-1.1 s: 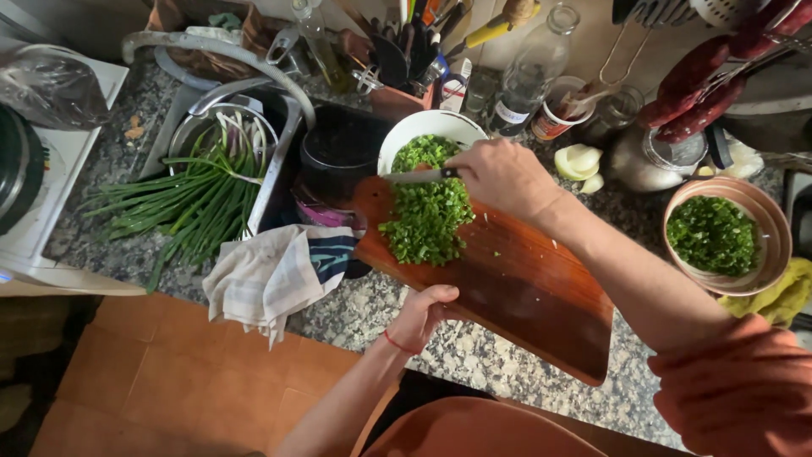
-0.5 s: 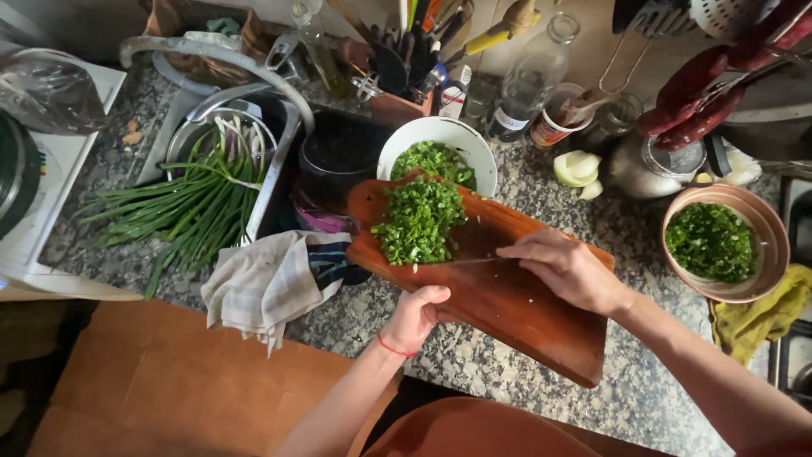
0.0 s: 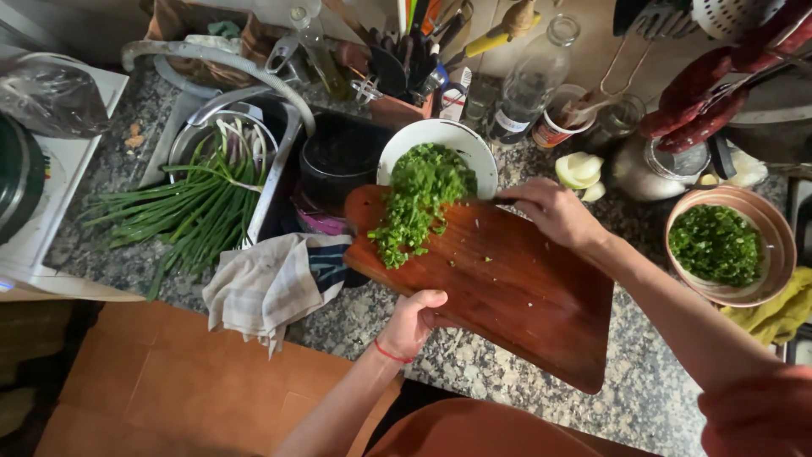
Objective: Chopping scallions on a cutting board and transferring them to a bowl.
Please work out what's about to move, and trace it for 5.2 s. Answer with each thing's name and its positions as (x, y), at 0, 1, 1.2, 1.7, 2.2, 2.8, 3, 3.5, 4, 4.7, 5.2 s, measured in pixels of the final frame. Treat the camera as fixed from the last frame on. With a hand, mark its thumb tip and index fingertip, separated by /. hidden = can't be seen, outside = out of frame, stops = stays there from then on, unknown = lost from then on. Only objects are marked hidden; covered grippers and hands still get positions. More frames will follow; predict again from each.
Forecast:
wooden cutting board: (485, 282) (489, 283) (488, 285) (477, 281) (476, 280) (476, 283) (472, 283) (472, 282) (471, 281) (438, 273) (437, 280)
black-handled kitchen knife: (486, 201) (433, 260) (432, 234) (462, 210) (441, 234) (438, 202) (455, 211) (466, 191) (442, 258) (473, 275) (455, 293)
pile of chopped scallions: (414, 211) (421, 213) (425, 205) (434, 167) stops
left hand: (437, 295)/(451, 284) (447, 289)/(462, 268) (447, 290)/(461, 273) (434, 290)/(453, 272) (431, 290)/(451, 266) (431, 294)/(448, 275) (427, 296)/(445, 275) (429, 295)/(445, 272) (432, 298)/(445, 266) (399, 303)/(416, 282) (397, 310)/(412, 284)
right hand: (518, 209)/(502, 193) (479, 304)/(452, 260) (477, 273)/(451, 238) (498, 239)/(485, 207) (492, 268)/(465, 238) (474, 231)/(450, 203) (494, 238)/(477, 207) (500, 223)/(482, 196) (503, 288)/(473, 258) (531, 290)/(505, 273) (518, 297)/(493, 282)

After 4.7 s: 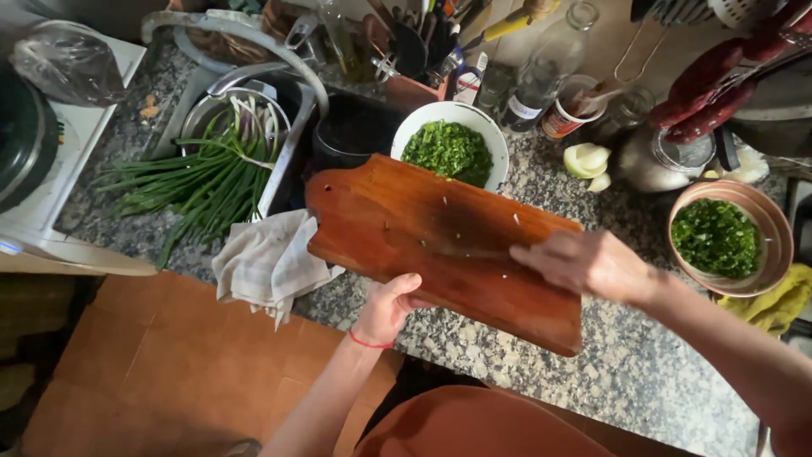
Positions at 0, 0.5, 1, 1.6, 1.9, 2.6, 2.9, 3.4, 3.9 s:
wooden cutting board: (450, 251) (449, 258) (434, 253) (405, 261) (404, 281) (486, 337) (529, 349) (555, 351) (557, 338)
black-handled kitchen knife: (485, 254) (468, 269) (515, 213) (497, 158) (504, 182) (629, 348) (644, 364) (664, 365) (659, 350)
left hand: (412, 278)/(427, 260) (410, 284)/(424, 262) (399, 286)/(416, 268) (366, 304)/(387, 294) (375, 328)/(385, 306) (458, 380)/(467, 356) (500, 388)/(510, 375) (525, 386)/(527, 384) (542, 378)/(541, 403)
right hand: (541, 270)/(518, 251) (529, 275)/(506, 258) (557, 235)/(536, 209) (529, 175)/(517, 159) (542, 200)/(529, 183) (632, 389)/(623, 380) (647, 411)/(647, 408) (669, 400)/(675, 375) (662, 388)/(667, 366)

